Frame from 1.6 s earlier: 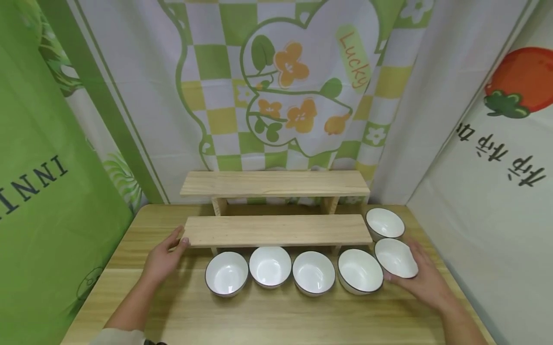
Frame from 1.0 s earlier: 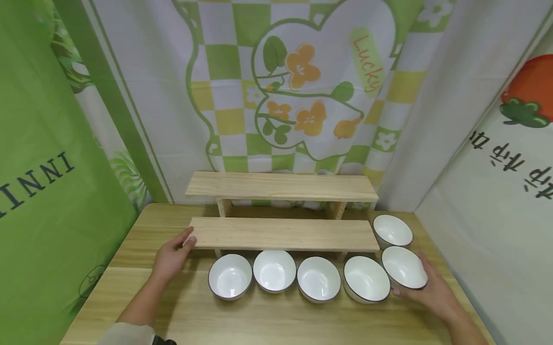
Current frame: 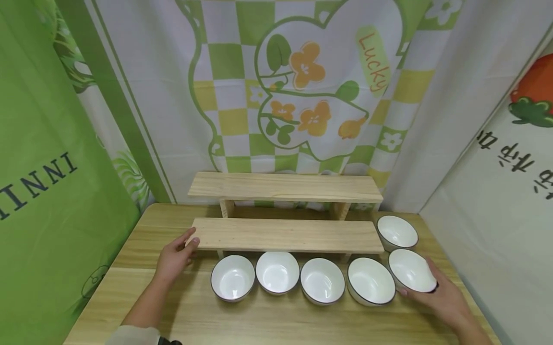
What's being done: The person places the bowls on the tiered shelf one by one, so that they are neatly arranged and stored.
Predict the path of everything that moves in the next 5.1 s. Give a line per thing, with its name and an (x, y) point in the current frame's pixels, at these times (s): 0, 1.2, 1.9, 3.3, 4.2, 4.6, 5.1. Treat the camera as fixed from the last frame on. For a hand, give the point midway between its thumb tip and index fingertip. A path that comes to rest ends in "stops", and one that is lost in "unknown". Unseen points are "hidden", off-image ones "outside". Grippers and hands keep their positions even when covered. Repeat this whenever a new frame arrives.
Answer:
white bowl with dark rim: (411, 272) (418, 264) (413, 253) (380, 230) (358, 221) (347, 218) (335, 214)
right hand: (418, 270) (426, 261) (423, 250) (388, 228) (366, 218) (355, 215) (343, 211)

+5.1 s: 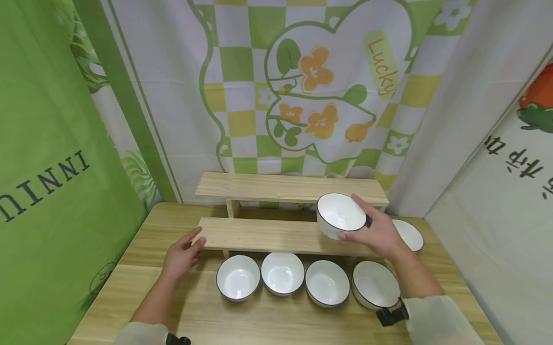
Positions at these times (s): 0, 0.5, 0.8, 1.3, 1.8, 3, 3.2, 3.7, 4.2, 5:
white bowl with dark rim: (341, 216) (328, 212) (321, 209) (309, 202) (298, 196) (274, 188) (271, 188) (263, 185) (256, 181) (250, 176)
right hand: (349, 213) (335, 209) (329, 206) (318, 199) (306, 194) (283, 186) (280, 185) (274, 183) (268, 179) (263, 176)

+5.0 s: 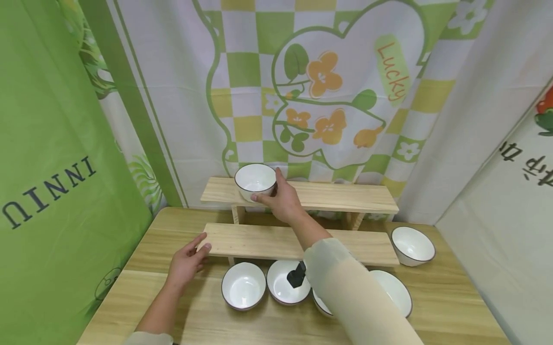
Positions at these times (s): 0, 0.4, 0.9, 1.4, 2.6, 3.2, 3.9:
right hand: (269, 181) (272, 182) (282, 187) (295, 189) (328, 201) (343, 211) (367, 225)

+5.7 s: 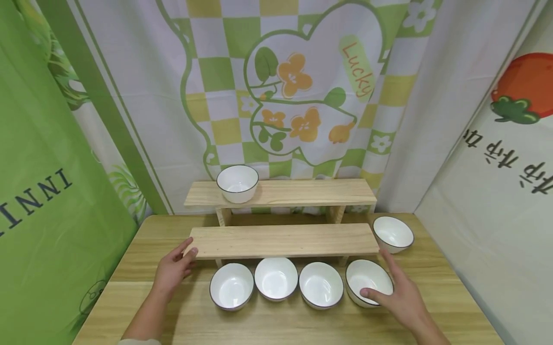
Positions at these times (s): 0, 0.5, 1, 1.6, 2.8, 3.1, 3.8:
white bowl with dark rim: (368, 284) (368, 284) (369, 283) (370, 284) (374, 276) (370, 271) (361, 258)
right hand: (375, 266) (376, 274) (377, 281) (377, 281) (382, 275) (379, 269) (369, 256)

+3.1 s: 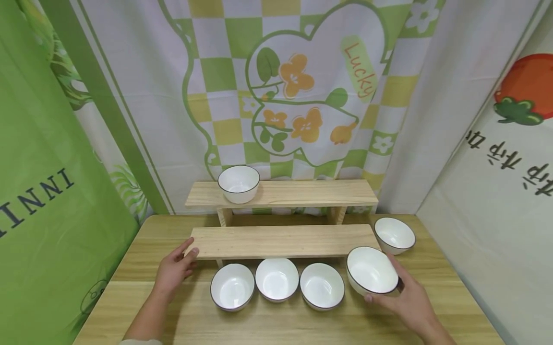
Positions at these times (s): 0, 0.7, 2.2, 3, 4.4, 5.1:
white bowl with dark rim: (372, 272) (363, 259) (332, 223) (312, 207) (294, 191) (289, 184)
right hand: (380, 271) (370, 258) (340, 222) (322, 205) (304, 189) (299, 182)

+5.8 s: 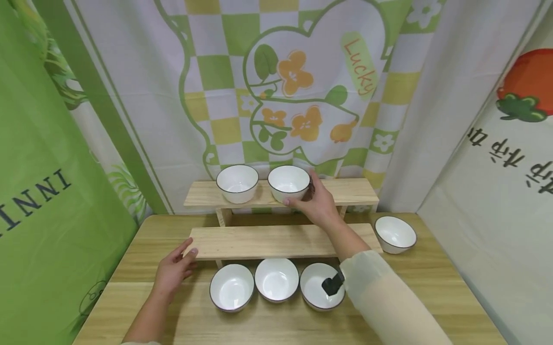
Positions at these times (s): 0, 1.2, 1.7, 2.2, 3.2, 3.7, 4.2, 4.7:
right hand: (302, 184) (337, 195) (349, 200) (359, 203) (378, 215) (389, 219) (397, 225) (402, 230)

